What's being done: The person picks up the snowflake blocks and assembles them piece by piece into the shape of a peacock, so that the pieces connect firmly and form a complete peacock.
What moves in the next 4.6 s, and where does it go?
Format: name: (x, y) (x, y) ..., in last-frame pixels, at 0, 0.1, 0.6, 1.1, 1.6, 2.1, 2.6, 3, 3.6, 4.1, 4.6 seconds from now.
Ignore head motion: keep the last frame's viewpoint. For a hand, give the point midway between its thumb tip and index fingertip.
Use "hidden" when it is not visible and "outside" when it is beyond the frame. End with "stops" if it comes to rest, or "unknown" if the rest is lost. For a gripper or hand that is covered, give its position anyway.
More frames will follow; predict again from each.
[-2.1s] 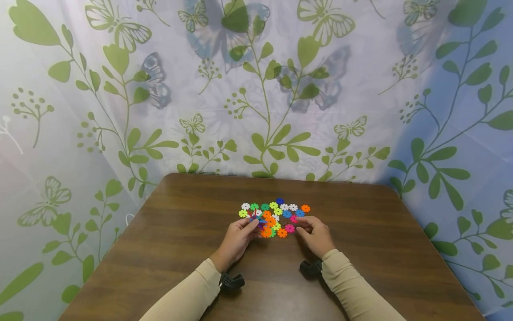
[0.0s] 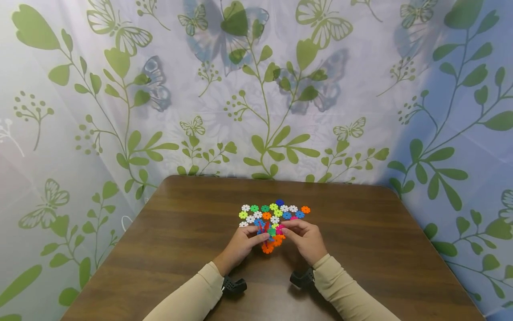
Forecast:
multicolored snowflake block assembly: (268, 235) (268, 235) (268, 236) (268, 237) (269, 238) (266, 228) (264, 224) (264, 224) (264, 228) stops
pink snowflake block: (280, 229) (280, 229) (280, 232) (280, 234) (278, 234) (270, 218) (267, 213) (267, 213) (268, 217) (272, 226) (272, 229)
orange snowflake block: (305, 210) (305, 210) (305, 210) (305, 210) (305, 210) (305, 210) (305, 210) (305, 210) (305, 212) (304, 210) (278, 214)
left hand: (273, 236) (274, 236) (273, 237) (274, 239) (275, 241) (267, 227) (262, 222) (262, 222) (263, 221) (266, 224) (266, 224)
right hand: (285, 228) (285, 229) (285, 229) (284, 232) (283, 233) (295, 221) (305, 218) (308, 215) (309, 213) (306, 210) (282, 214)

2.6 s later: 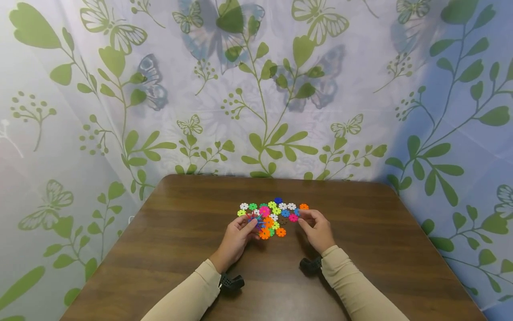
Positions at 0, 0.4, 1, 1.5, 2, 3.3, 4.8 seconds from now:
pink snowflake block: (265, 211) (265, 212) (266, 216) (270, 224) (270, 227) (272, 230) (266, 222)
orange snowflake block: (304, 207) (304, 207) (303, 210) (302, 208) (275, 212) (265, 217) (262, 213)
left hand: (260, 220) (260, 220) (261, 219) (264, 223) (264, 222) (268, 228) (259, 216)
right hand: (303, 216) (306, 213) (307, 210) (304, 208) (280, 212) (274, 217) (294, 220)

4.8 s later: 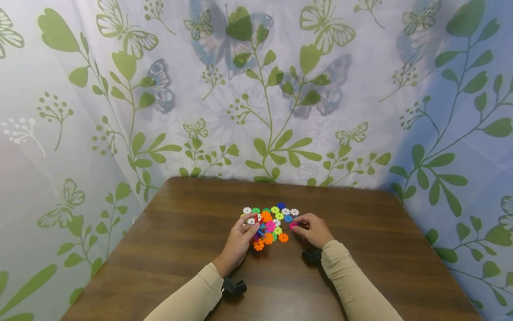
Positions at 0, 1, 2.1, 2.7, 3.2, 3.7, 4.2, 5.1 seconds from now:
multicolored snowflake block assembly: (264, 229) (264, 228) (270, 237) (270, 237) (272, 238) (271, 239) (265, 226) (257, 220)
pink snowflake block: (269, 226) (270, 223) (279, 239) (279, 241) (281, 243) (282, 244) (273, 227) (264, 213)
orange snowflake block: (266, 217) (265, 214) (277, 230) (277, 233) (279, 235) (278, 236) (269, 216) (253, 210)
light blue snowflake block: hidden (302, 225) (275, 220) (271, 224) (270, 227) (269, 227) (260, 210) (243, 213)
left hand: (262, 220) (261, 220) (274, 234) (275, 239) (276, 242) (277, 239) (265, 226) (257, 225)
right hand: (297, 226) (303, 227) (281, 218) (278, 222) (277, 225) (276, 225) (291, 213) (297, 232)

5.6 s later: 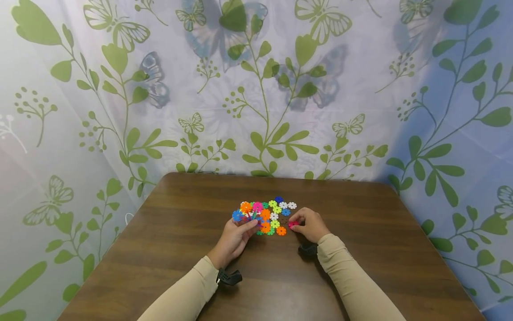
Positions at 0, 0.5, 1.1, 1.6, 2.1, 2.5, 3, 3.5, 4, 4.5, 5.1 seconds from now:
pink snowflake block: (293, 224) (281, 219) (273, 222) (271, 222) (271, 224) (271, 225) (270, 225) (265, 225) stops
right hand: (294, 226) (283, 221) (277, 222) (276, 223) (276, 224) (277, 225) (274, 226) (284, 223) (289, 230) (290, 223) (291, 229)

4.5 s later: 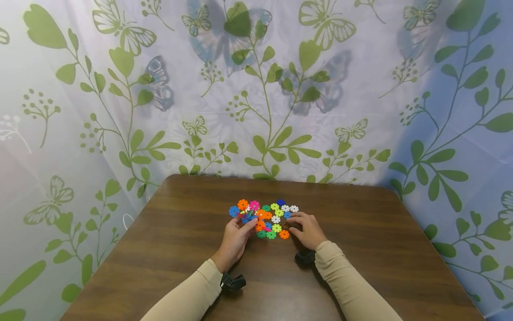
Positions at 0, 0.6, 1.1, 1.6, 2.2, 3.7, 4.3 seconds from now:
right hand: (292, 226) (292, 232) (290, 225) (278, 225) (278, 228) (287, 229) (286, 239)

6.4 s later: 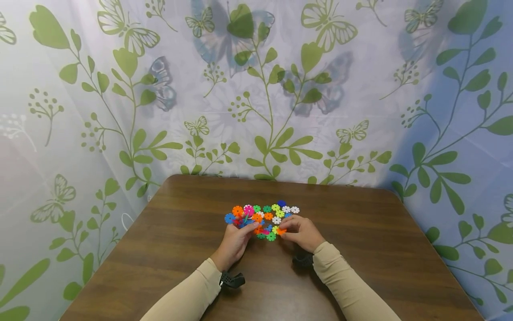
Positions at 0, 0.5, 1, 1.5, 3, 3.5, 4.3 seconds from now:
orange snowflake block: (281, 231) (273, 226) (270, 228) (269, 229) (266, 225) stops
yellow snowflake block: (275, 229) (275, 229) (275, 229) (275, 229) (275, 229) (276, 229) (282, 237)
right hand: (283, 232) (276, 228) (274, 229) (273, 230) (294, 221) (283, 236) (286, 238)

